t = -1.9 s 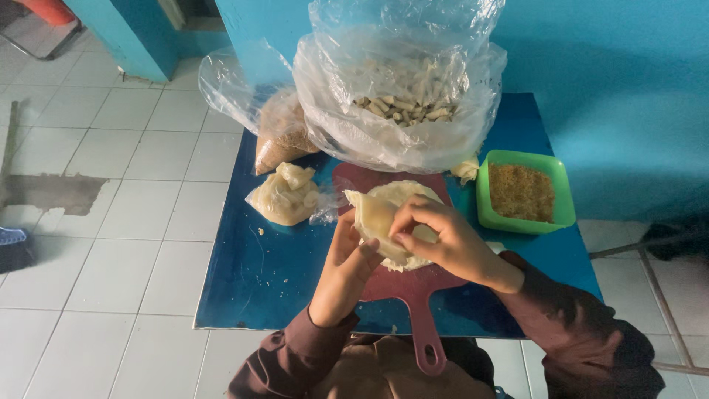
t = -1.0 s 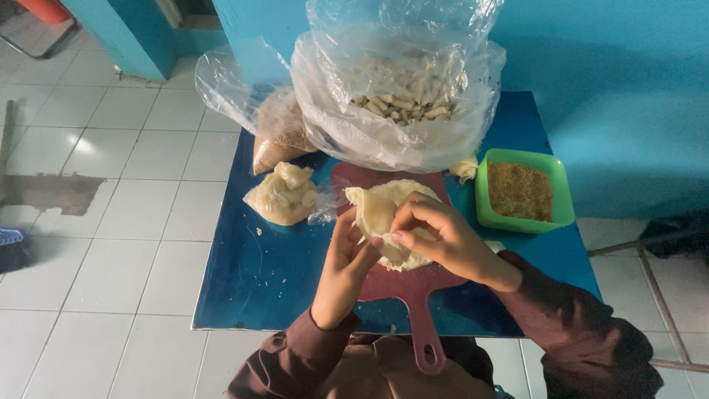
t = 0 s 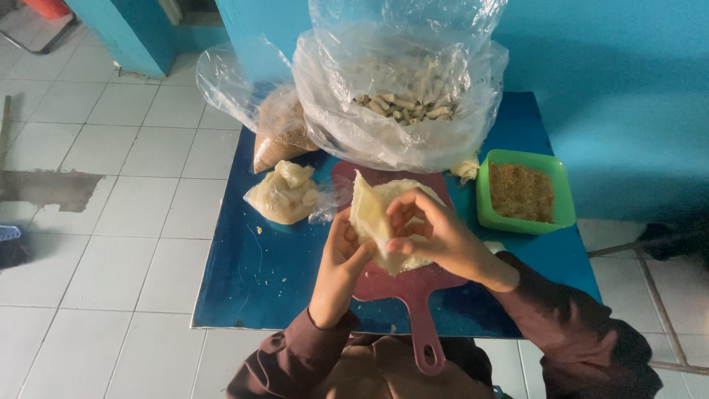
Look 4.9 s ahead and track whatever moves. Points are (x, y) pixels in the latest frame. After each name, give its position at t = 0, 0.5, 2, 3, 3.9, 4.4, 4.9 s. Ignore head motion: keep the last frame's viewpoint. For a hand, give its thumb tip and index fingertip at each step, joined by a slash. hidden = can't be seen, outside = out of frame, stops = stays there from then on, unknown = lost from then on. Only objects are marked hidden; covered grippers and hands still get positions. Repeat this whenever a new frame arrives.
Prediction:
bunch of thin pale pastry wrappers: (373, 222) (363, 232) (275, 246) (281, 248) (287, 250) (329, 238) (370, 229)
thin round pastry wrapper: hidden (395, 229) (401, 221) (403, 223) (402, 222) (400, 221) (405, 214)
left hand: (373, 244)/(366, 208) (364, 234)/(358, 224) (243, 235)/(268, 200) (252, 237)/(277, 203) (261, 237)/(285, 203) (307, 234)/(317, 205) (360, 231)/(365, 206)
right hand: (390, 249)/(390, 218) (404, 217)/(398, 208) (421, 207)/(410, 186) (440, 218)/(437, 198) (422, 186)/(426, 174) (413, 264)/(414, 254) (392, 270)/(393, 238)

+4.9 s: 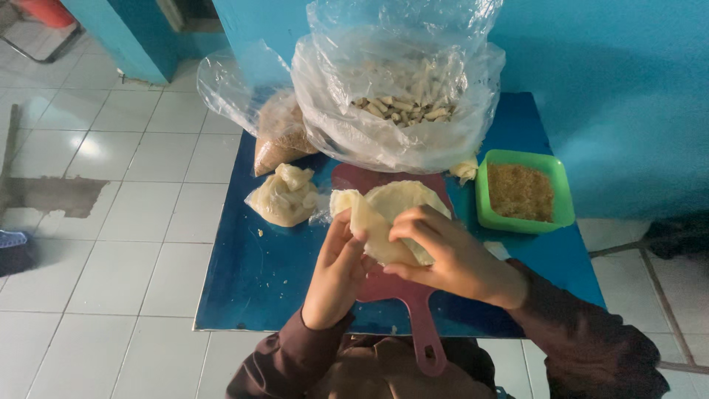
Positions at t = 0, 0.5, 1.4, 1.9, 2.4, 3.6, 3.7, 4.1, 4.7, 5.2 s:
bunch of thin pale pastry wrappers: (371, 231) (383, 229) (290, 256) (294, 259) (337, 248) (347, 250) (322, 274) (350, 229) (376, 222) (392, 231)
thin round pastry wrapper: hidden hidden (456, 198) (401, 223) (401, 222) (398, 223) (406, 213) stops
left hand: (362, 233)/(366, 208) (359, 238)/(368, 212) (256, 241)/(276, 232) (267, 247)/(286, 238) (348, 255)/(345, 243) (360, 239)/(334, 235) (334, 231)/(319, 230) (315, 209)/(323, 208) (356, 215)/(367, 212) (373, 230)/(377, 203)
right hand: (394, 271)/(395, 240) (416, 209)/(406, 211) (468, 176)/(477, 169) (430, 215)/(424, 205) (437, 226)/(431, 207) (434, 223)/(427, 199) (413, 231)/(398, 213) (379, 270)/(371, 228) (398, 267)/(402, 242) (424, 197)/(413, 200)

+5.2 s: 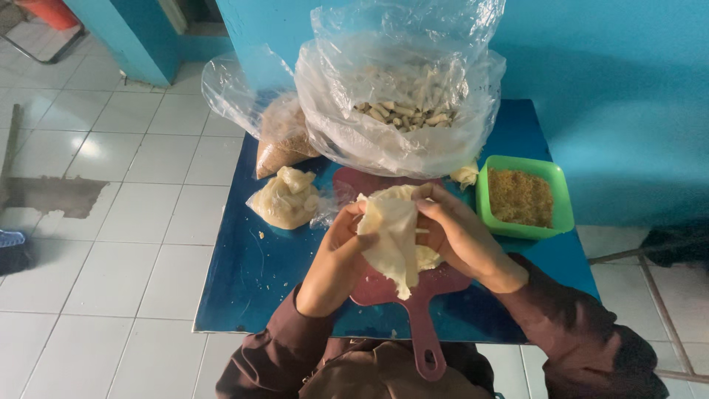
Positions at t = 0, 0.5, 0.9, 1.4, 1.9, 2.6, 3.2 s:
bunch of thin pale pastry wrappers: (391, 235) (385, 253) (345, 234) (273, 250) (290, 252) (302, 255) (310, 258)
thin round pastry wrapper: hidden hidden (408, 224) (466, 210) (400, 228) stops
left hand: (372, 234)/(377, 207) (356, 221)/(364, 216) (304, 216)/(333, 197) (238, 223)/(263, 201) (269, 235)/(283, 215) (273, 229)/(294, 216) (284, 230)/(304, 216)
right hand: (423, 201)/(412, 205) (399, 229)/(384, 225) (436, 194)/(429, 193) (472, 176)/(460, 174) (430, 217)/(423, 207) (439, 231)/(439, 193) (405, 198)/(401, 192)

